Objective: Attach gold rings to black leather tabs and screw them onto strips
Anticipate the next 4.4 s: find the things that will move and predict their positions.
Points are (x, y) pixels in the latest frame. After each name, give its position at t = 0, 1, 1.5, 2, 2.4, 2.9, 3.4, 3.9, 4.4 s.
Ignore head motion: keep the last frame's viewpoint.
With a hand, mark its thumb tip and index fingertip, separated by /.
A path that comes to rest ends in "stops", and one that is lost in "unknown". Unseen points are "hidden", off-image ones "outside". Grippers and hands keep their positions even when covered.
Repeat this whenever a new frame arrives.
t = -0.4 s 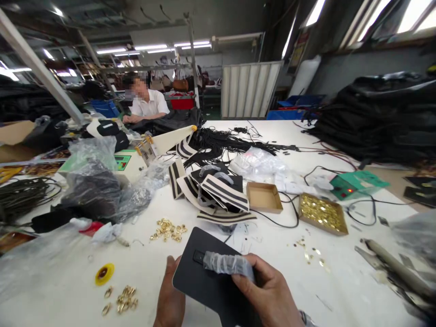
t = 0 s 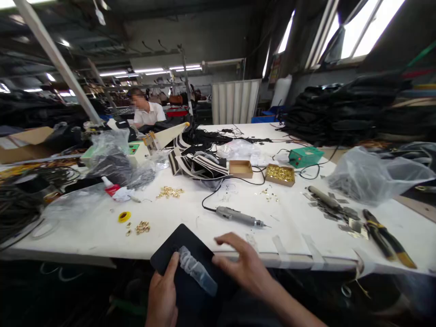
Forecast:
black and beige striped leather panel with wrapped handle: (191, 274) (179, 278) (166, 274) (153, 269) (154, 261) (184, 256) (190, 255) (188, 257) (185, 255)
small gold ring fitting: hidden hidden hidden (143, 219) (161, 234) (184, 245) (192, 247) (191, 248) (186, 244)
left hand: (175, 252)/(174, 248) (174, 264)/(181, 262) unknown
right hand: (214, 255)/(214, 242) (173, 223)/(173, 222) (146, 225)/(147, 225) (145, 221)/(145, 223) (160, 234)/(164, 235) (186, 247)/(185, 248) (195, 248)/(193, 251) (194, 249)/(193, 250) (184, 272)/(187, 246)

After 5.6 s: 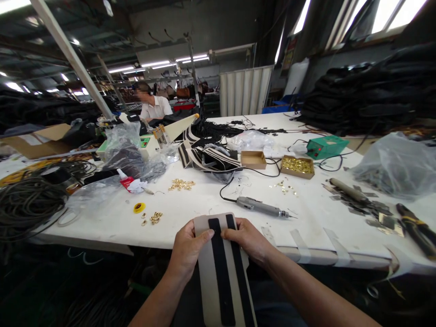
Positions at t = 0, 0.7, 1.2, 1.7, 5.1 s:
black and beige striped leather panel with wrapped handle: (225, 272) (218, 249) (219, 245) (215, 243) hidden
left hand: (213, 230)/(209, 220) (212, 218)/(210, 215) (211, 221)/(210, 218) (212, 223)/(215, 216) unknown
right hand: (222, 235)/(219, 234) (217, 218)/(220, 219) (217, 222)/(222, 221) unknown

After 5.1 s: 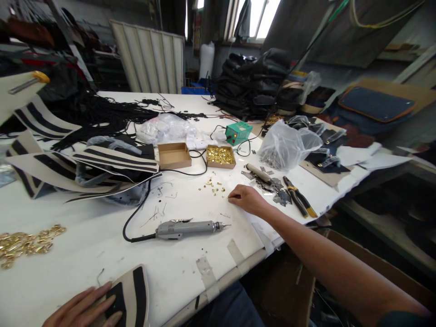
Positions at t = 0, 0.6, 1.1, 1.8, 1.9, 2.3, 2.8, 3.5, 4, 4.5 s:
black and beige striped leather panel with wrapped handle: hidden (114, 320) outside outside outside outside outside outside outside outside
grey electric screwdriver: (189, 229) (189, 229) (189, 229) (189, 229) (189, 229) (189, 229) (189, 229) (189, 229) (189, 229) (181, 225)
tiny gold screw: hidden hidden hidden hidden hidden hidden (96, 295) (92, 306) (92, 310) (92, 316)

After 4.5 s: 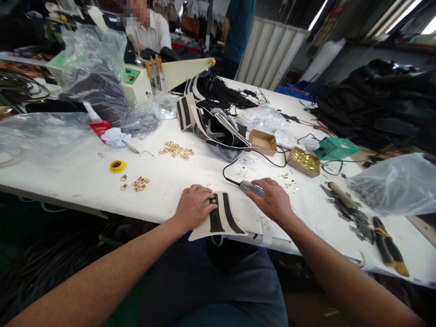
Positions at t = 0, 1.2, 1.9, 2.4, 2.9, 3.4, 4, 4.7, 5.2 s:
black and beige striped leather panel with wrapped handle: (216, 218) (219, 229) (220, 230) (220, 231) (218, 229) (217, 227) (237, 234) (230, 235) (192, 274)
grey electric screwdriver: (260, 193) (248, 164) (244, 169) (242, 172) (237, 172) (228, 171) (256, 187) (265, 200) (265, 200)
left hand: (215, 205)/(215, 199) (215, 203)/(214, 197) (215, 203)/(215, 197) (214, 201)/(214, 197) (214, 202)/(213, 197) (214, 204)/(213, 194) (220, 209)/(216, 195) (195, 236)/(186, 225) (202, 275)/(202, 251)
right hand: (248, 191)/(250, 185) (216, 170)/(221, 179) (210, 177)/(218, 181) (211, 179)/(218, 182) (210, 182)/(217, 185) (206, 181)/(214, 186) (253, 190)/(256, 189) (281, 245)/(264, 238) (201, 276)/(190, 275)

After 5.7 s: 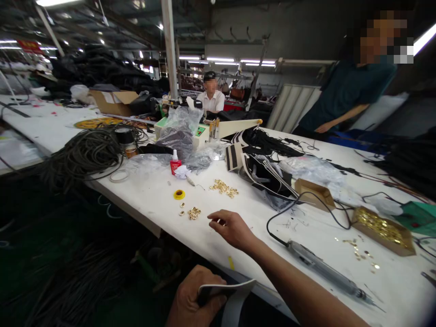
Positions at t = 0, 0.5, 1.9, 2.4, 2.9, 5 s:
black and beige striped leather panel with wrapped handle: (230, 302) (224, 295) outside outside outside (273, 267)
left hand: (224, 294)/(225, 292) (222, 287)/(225, 284) outside outside outside (265, 266)/(264, 241)
right hand: (212, 224)/(208, 219) (202, 212)/(201, 214) outside outside outside (292, 281)/(286, 274)

